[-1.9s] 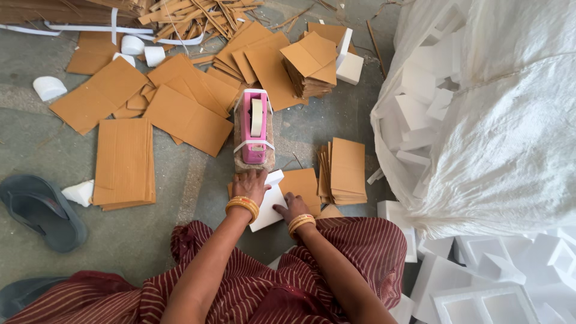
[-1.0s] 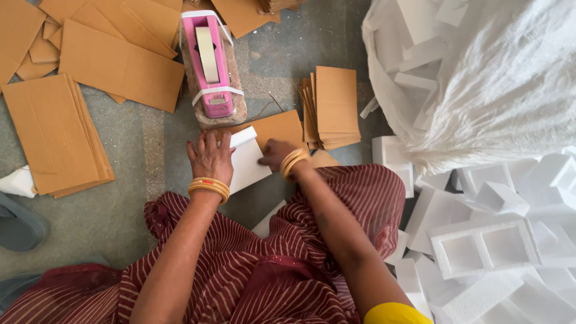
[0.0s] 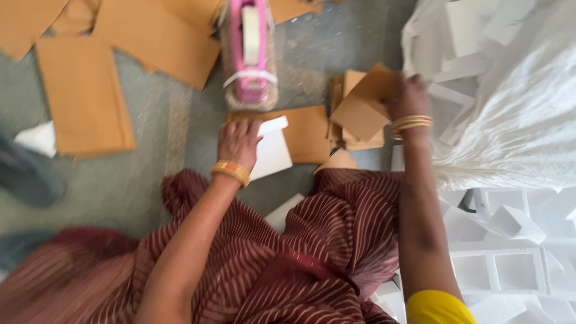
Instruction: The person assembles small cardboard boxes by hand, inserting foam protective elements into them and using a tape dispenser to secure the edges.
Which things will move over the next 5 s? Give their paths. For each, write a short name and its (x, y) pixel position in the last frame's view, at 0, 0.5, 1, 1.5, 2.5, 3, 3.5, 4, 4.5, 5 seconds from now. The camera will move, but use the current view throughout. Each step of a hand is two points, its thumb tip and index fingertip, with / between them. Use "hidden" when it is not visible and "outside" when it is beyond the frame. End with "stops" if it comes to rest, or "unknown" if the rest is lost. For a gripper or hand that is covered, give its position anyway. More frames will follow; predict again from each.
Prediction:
white foam corner piece: (270, 148) (266, 138) (263, 137) (267, 135) (261, 134) (264, 128) (266, 132) (268, 132) (264, 139) (273, 146)
small brown cardboard piece: (364, 103) (271, 167) (267, 164) (267, 159) (260, 156) (255, 159) (258, 160) (265, 158) (264, 160) (269, 164)
left hand: (262, 136)/(258, 120) (261, 140)/(259, 122) (259, 154)/(256, 126) (256, 147)/(251, 131) (252, 142)/(248, 129) (254, 139)/(249, 125) (243, 142)/(250, 126) (244, 140)/(251, 124) (240, 147)/(252, 130) (242, 152)/(252, 132)
right hand: (381, 100)/(397, 75) (285, 155)/(272, 148) (271, 143)/(264, 124) (269, 144)/(274, 124) (270, 69)/(265, 76) (267, 151)/(267, 152) (267, 143)/(285, 142) (276, 110)/(280, 85) (266, 121)/(279, 89) (281, 118)/(283, 107)

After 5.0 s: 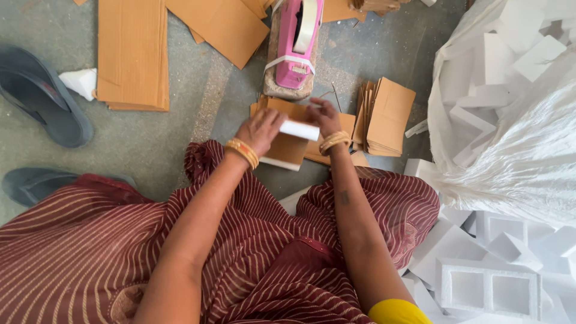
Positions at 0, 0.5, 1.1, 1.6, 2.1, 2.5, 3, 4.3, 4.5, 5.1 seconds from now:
white foam corner piece: (295, 131) (296, 116) (285, 106) (289, 112) (296, 113) (297, 113) (297, 112) (292, 115) (298, 129) (287, 105)
small brown cardboard piece: (286, 148) (282, 140) (293, 131) (279, 137) (286, 141) (287, 140) (279, 141) (286, 142) (290, 147) (293, 133)
left hand: (267, 131)/(281, 113) (269, 122)/(280, 105) (263, 125)/(250, 111) (282, 176)/(271, 167) (281, 118)/(279, 102) (277, 118)/(277, 105) (279, 117)/(278, 106) (265, 117)/(279, 104) (270, 125)/(283, 114) (267, 128)/(253, 119)
right hand: (307, 107)/(310, 96) (283, 127)/(299, 105) (309, 134)/(321, 123) (304, 128)/(299, 101) (302, 125)/(305, 95) (305, 59)/(304, 67) (291, 129)/(290, 131) (298, 100)/(315, 64) (297, 117)/(311, 88) (303, 133)/(314, 108)

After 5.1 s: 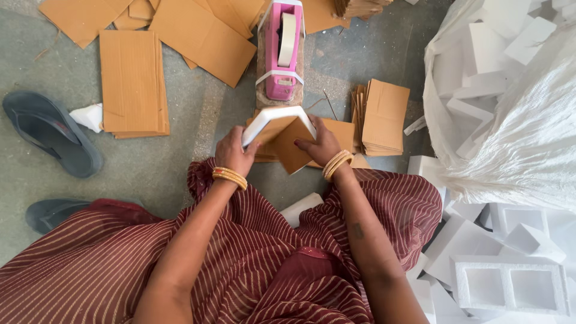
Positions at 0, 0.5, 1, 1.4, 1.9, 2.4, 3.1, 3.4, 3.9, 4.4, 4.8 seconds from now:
white foam corner piece: (277, 114) (292, 127) (294, 128) (298, 124) (296, 124) (296, 122) (291, 123) (288, 132) (297, 148) (283, 128) (355, 96)
small brown cardboard piece: (286, 141) (288, 141) (290, 142) (298, 135) (296, 133) (295, 133) (290, 132) (287, 137) (283, 144) (278, 152) (353, 105)
left hand: (260, 139)/(246, 131) (283, 133)/(283, 108) (279, 130)/(279, 108) (277, 129)/(274, 108) (276, 127)/(272, 109) (275, 127)/(272, 107) (272, 129)/(270, 112) (275, 137)/(272, 118) (280, 151)/(282, 133) (264, 136)/(260, 120) (263, 151)/(258, 138)
right hand: (296, 140)/(305, 115) (294, 143)/(293, 114) (291, 132)/(293, 110) (292, 68)/(292, 76) (289, 136)/(289, 139) (290, 141)/(299, 151) (288, 98)/(298, 72) (287, 114)/(301, 82) (295, 130)/(313, 104) (312, 156)/(315, 126) (357, 99)/(362, 78)

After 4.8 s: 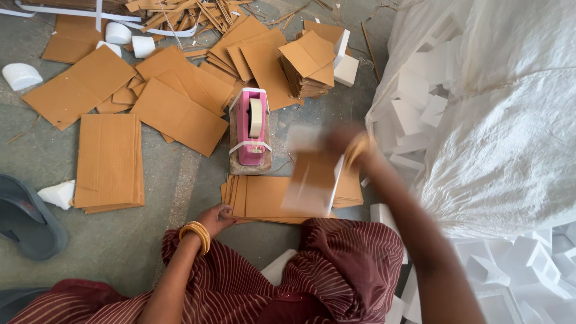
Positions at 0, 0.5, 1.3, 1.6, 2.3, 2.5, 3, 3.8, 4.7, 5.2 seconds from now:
white foam corner piece: (408, 164) (408, 164) (408, 164) (406, 177) (297, 203) (300, 203) (308, 200) (259, 213) (298, 193) (308, 194)
long brown cardboard sheet: (275, 197) (275, 197) (275, 197) (275, 197) (259, 203) (261, 205) (242, 208) (227, 206) (253, 211) (251, 220)
left hand: (234, 222)/(229, 209) (234, 218)/(233, 203) (250, 228)/(242, 186) (250, 228)/(241, 187) (251, 214)/(238, 200) (253, 209)/(240, 204) (210, 204)/(199, 200) (214, 202)/(215, 197) (235, 207)/(234, 198) (217, 216)/(218, 207)
right hand: (315, 169)/(318, 151) (370, 113)/(387, 91) (408, 196)/(428, 174) (402, 198)/(424, 185) (308, 196)/(304, 185) (308, 196)/(308, 188) (318, 191)/(312, 174) (266, 202)/(264, 188) (307, 181)/(303, 168) (314, 185)/(309, 171)

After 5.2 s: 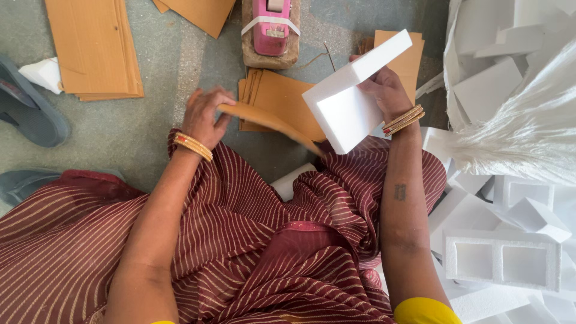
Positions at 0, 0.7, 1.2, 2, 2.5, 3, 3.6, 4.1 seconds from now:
white foam corner piece: (349, 95) (289, 123) (288, 114) (270, 104) (277, 105) (285, 112) (285, 108) (286, 104)
long brown cardboard sheet: (270, 122) (248, 110) (253, 106) (261, 101) hidden hidden hidden hidden
small brown cardboard piece: (407, 65) (407, 65) (407, 65) (407, 65) (407, 65) (407, 65) (407, 65) (394, 64)
left hand: (233, 112)/(233, 102) (239, 108)/(240, 96) (284, 113)/(262, 94) (261, 126)/(248, 103) (255, 110)/(243, 96) (272, 92)/(274, 80) (280, 96)/(274, 77) (278, 94)/(273, 71)
right hand: (358, 82)/(355, 61) (290, 104)/(288, 86) (287, 97)/(289, 78) (283, 107)/(287, 68) (285, 99)/(301, 95) (296, 96)/(315, 73) (296, 100)/(296, 71) (396, 74)/(404, 19)

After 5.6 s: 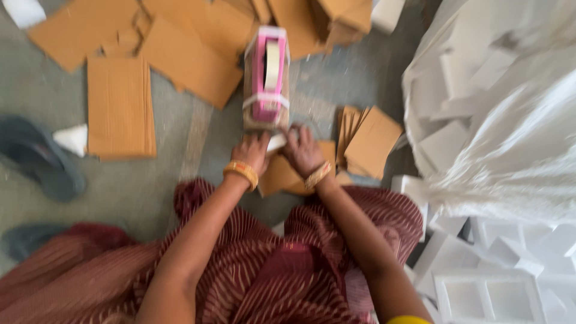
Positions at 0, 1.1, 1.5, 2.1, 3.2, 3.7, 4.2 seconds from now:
small brown cardboard piece: (283, 173) (271, 167) (271, 169) (268, 168) (260, 160) (261, 162) (257, 171)
left hand: (267, 158)/(265, 135) (268, 152)/(253, 137) (267, 151)/(255, 137) (264, 149)/(256, 133) (262, 143)/(256, 128) (261, 146)/(256, 131) (265, 149)/(265, 134)
right hand: (279, 151)/(283, 121) (274, 151)/(290, 133) (275, 154)/(292, 125) (275, 152)/(287, 137) (279, 138)/(276, 127) (276, 90)/(278, 98) (270, 158)/(269, 157)

